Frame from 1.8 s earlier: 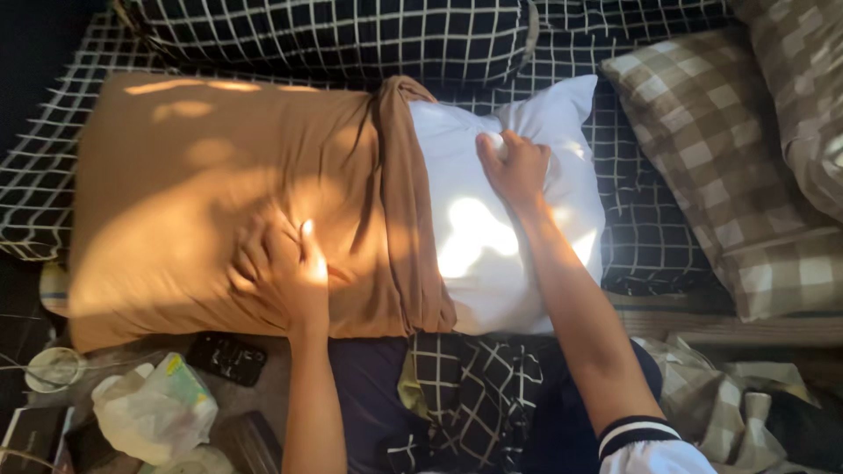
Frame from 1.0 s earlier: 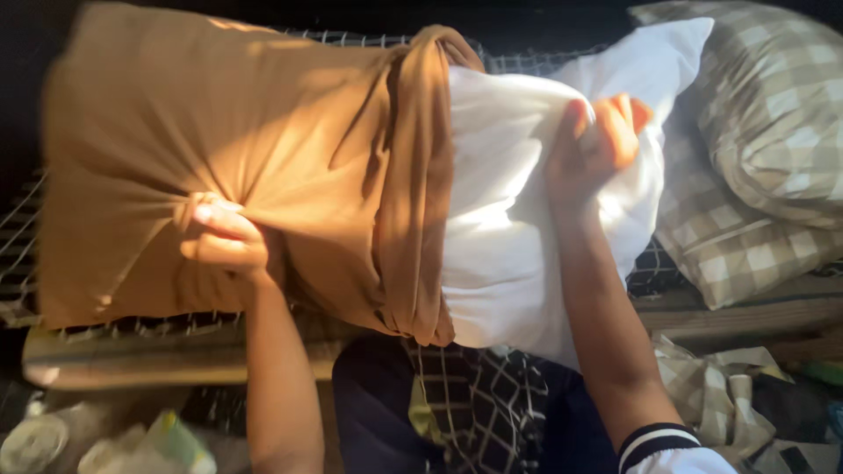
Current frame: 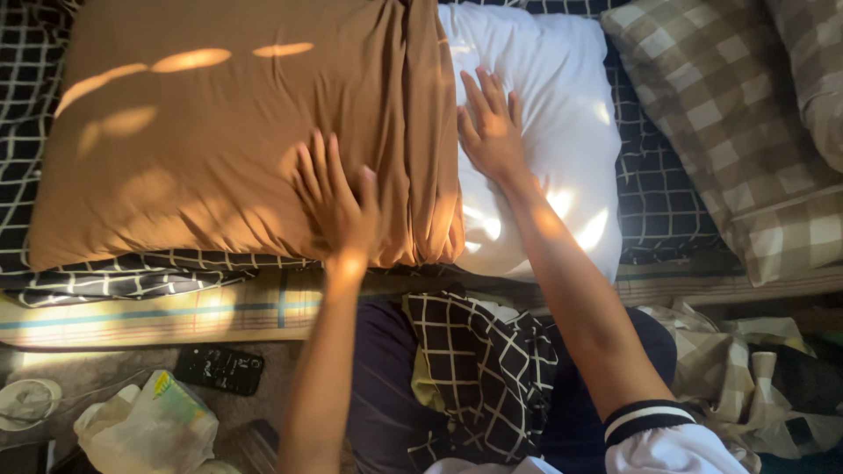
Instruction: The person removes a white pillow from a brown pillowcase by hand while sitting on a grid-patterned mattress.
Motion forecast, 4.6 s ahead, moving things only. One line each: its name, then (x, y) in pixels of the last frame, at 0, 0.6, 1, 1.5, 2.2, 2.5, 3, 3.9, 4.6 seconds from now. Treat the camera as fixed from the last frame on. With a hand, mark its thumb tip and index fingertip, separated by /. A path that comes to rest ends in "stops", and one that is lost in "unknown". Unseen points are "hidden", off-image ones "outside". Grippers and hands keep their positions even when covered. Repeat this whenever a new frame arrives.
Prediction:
white pillow: (533, 142) (528, 156) (527, 132) (522, 154) (510, 154) (475, 157) (488, 173) (490, 177) (508, 172)
brown pillowcase: (257, 132) (252, 141) (241, 130) (238, 143) (229, 141) (180, 158) (197, 168) (212, 157) (230, 141)
left hand: (365, 168)/(332, 135) (461, 248)/(399, 212) (415, 222)/(392, 185) (410, 214)/(366, 184) (410, 149)/(369, 100) (298, 121)/(275, 75) (304, 180)/(292, 133) (301, 196)/(295, 149) (429, 87)/(394, 26)
right hand: (462, 114)/(467, 77) (482, 246)/(473, 179) (493, 190)/(472, 134) (483, 223)/(481, 197) (452, 250)/(475, 225) (465, 271)/(471, 243) (471, 264)/(476, 225) (424, 126)/(448, 120) (439, 159)/(457, 160)

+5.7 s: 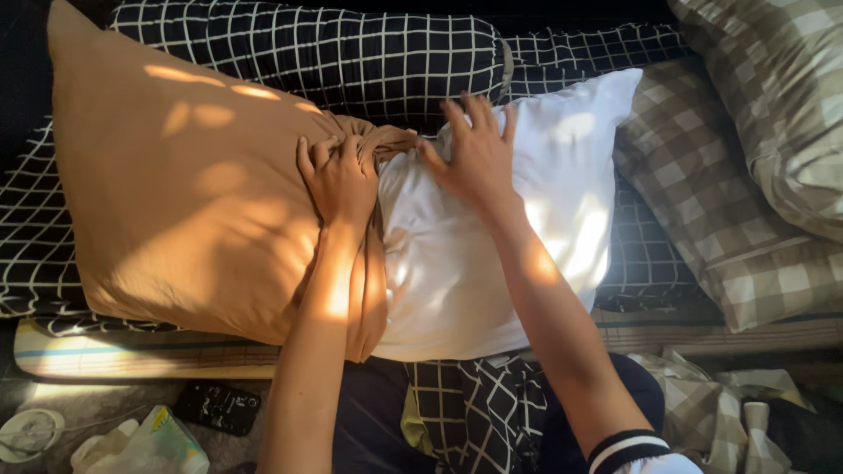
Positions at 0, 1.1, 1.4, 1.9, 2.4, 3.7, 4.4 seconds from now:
white pillow: (501, 224) (504, 255) (501, 245) (479, 227) (479, 221) (485, 223) (490, 194)
brown pillowcase: (217, 198) (205, 215) (239, 207) (223, 194) (215, 212) (233, 203) (235, 197)
left hand: (368, 144)/(361, 144) (406, 141)/(395, 103) (387, 232)/(376, 169) (327, 180)/(324, 159) (352, 209)/(328, 166) (392, 303)/(304, 270) (369, 282)/(296, 276)
right hand: (422, 142)/(448, 102) (447, 207)/(468, 223) (458, 166)/(476, 163) (470, 143)/(480, 122) (395, 249)/(404, 191) (425, 323)/(403, 243) (445, 219)/(437, 169)

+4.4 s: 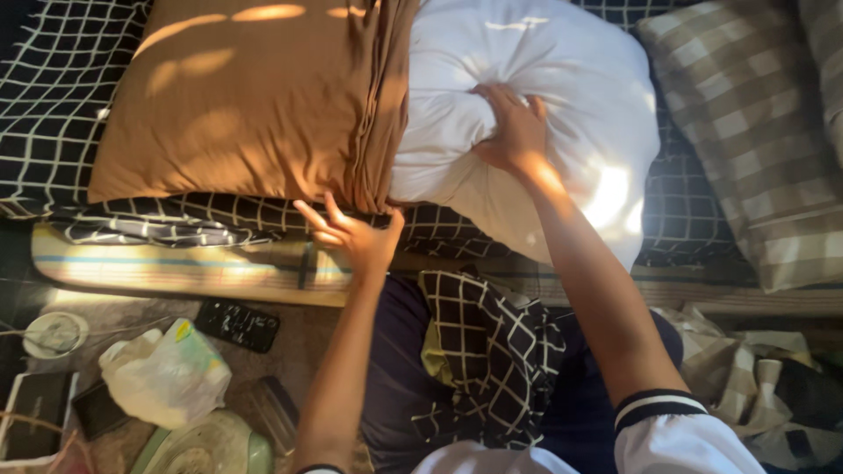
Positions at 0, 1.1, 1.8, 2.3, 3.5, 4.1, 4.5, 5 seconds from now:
white pillow: (527, 125) (509, 153) (512, 165) (511, 172) (520, 190) (544, 160) outside (621, 143)
brown pillowcase: (257, 99) (246, 102) (252, 109) (250, 95) (218, 104) (171, 81) outside (360, 107)
left hand: (389, 210)/(318, 193) (318, 173)/(304, 139) (329, 159)/(310, 146) (334, 167)/(312, 140) (385, 69)/(358, 47) (341, 2)/(329, 16) outside (499, 179)/(472, 98)
right hand: (476, 149)/(474, 93) (461, 248)/(462, 206) (441, 247)/(465, 228) (425, 119)/(447, 85) (418, 201)/(445, 166) (564, 43)/(602, 35) (616, 46)/(694, 4) (572, 127)/(584, 109)

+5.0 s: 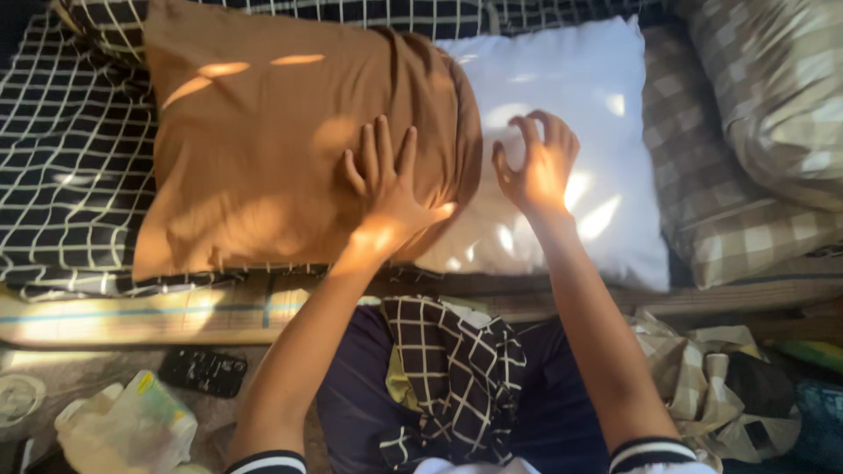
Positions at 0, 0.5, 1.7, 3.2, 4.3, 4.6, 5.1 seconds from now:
white pillow: (553, 158) (555, 152) (522, 162) (528, 171) (536, 184) (527, 177) (521, 161)
brown pillowcase: (303, 145) (309, 142) (271, 152) (264, 146) (259, 141) (262, 153) (263, 162)
left hand: (447, 201)/(410, 128) (426, 179)/(412, 167) (376, 224)/(365, 228) (352, 164)/(353, 156) (378, 125)/(341, 79) (393, 236)/(338, 153) (381, 224)/(339, 172)
right hand: (507, 147)/(516, 129) (497, 150)/(506, 130) (439, 134)/(462, 127) (428, 107)/(455, 92) (454, 137)/(475, 149) (460, 130)/(481, 104) (421, 228)/(430, 142)

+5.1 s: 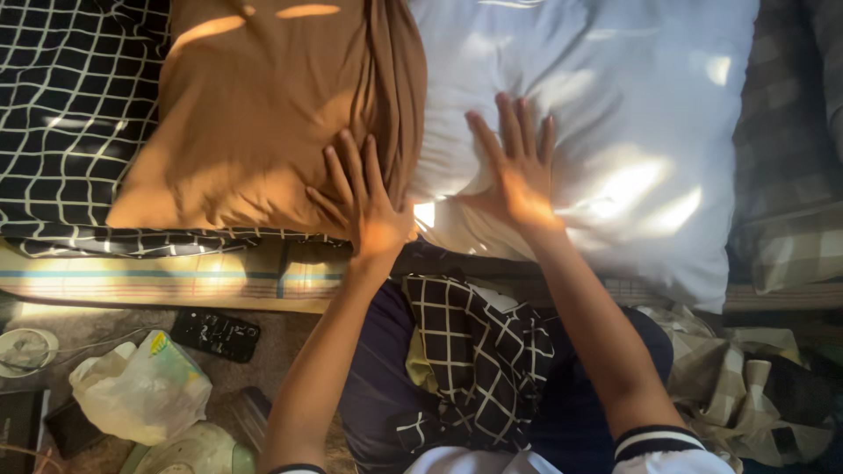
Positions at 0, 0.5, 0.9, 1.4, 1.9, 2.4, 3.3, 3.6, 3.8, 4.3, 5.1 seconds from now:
white pillow: (573, 138) (557, 137) (555, 136) (555, 135) (535, 128) (530, 151) (568, 146) (577, 149) (579, 149) (564, 143) (551, 145)
brown pillowcase: (283, 118) (272, 126) (270, 123) (281, 106) (264, 112) (263, 93) (256, 61) (237, 64) (230, 60) (231, 88) (232, 80)
left hand: (407, 197)/(367, 137) (389, 224)/(330, 183) (374, 220)/(328, 195) (391, 131)/(350, 94) (331, 143)/(316, 111) (325, 169)/(314, 145) (396, 66)/(385, 0) (386, 2)/outside outside (355, 25)/(332, 20) (339, 67)/(308, 22)
right hand: (450, 204)/(472, 109) (472, 170)/(504, 79) (470, 187)/(507, 99) (476, 191)/(509, 123) (480, 154)/(496, 104) (416, 93)/(447, 75) (424, 151)/(458, 147) (427, 159)/(461, 157) (428, 165)/(462, 162) (379, 69)/(413, 10) (419, 64)/(439, 30)

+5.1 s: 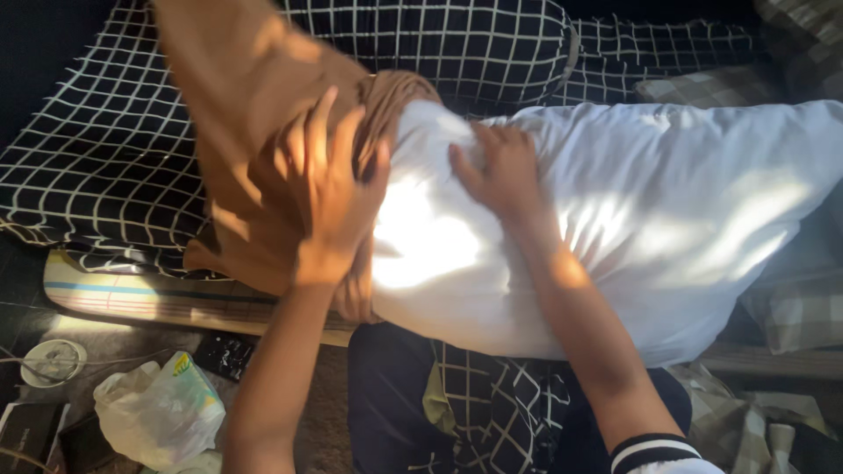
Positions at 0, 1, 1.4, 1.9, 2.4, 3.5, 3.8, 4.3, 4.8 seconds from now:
white pillow: (580, 224) (556, 194) (547, 199) (565, 185) (571, 188) (554, 208) (550, 212) (559, 217) (564, 228)
left hand: (384, 148)/(361, 112) (377, 216)/(338, 182) (404, 269)/(329, 232) (440, 231)/(357, 208) (375, 240)/(333, 205) (373, 154)/(346, 133) (361, 179)/(343, 167) (378, 186)/(345, 163) (323, 135)/(307, 94)
right hand: (455, 145)/(476, 116) (446, 209)/(469, 135) (437, 300)/(424, 235) (466, 200)/(455, 171) (479, 208)/(470, 181) (471, 300)/(468, 276) (436, 294)/(448, 248) (409, 161)/(432, 142) (422, 196)/(441, 181)

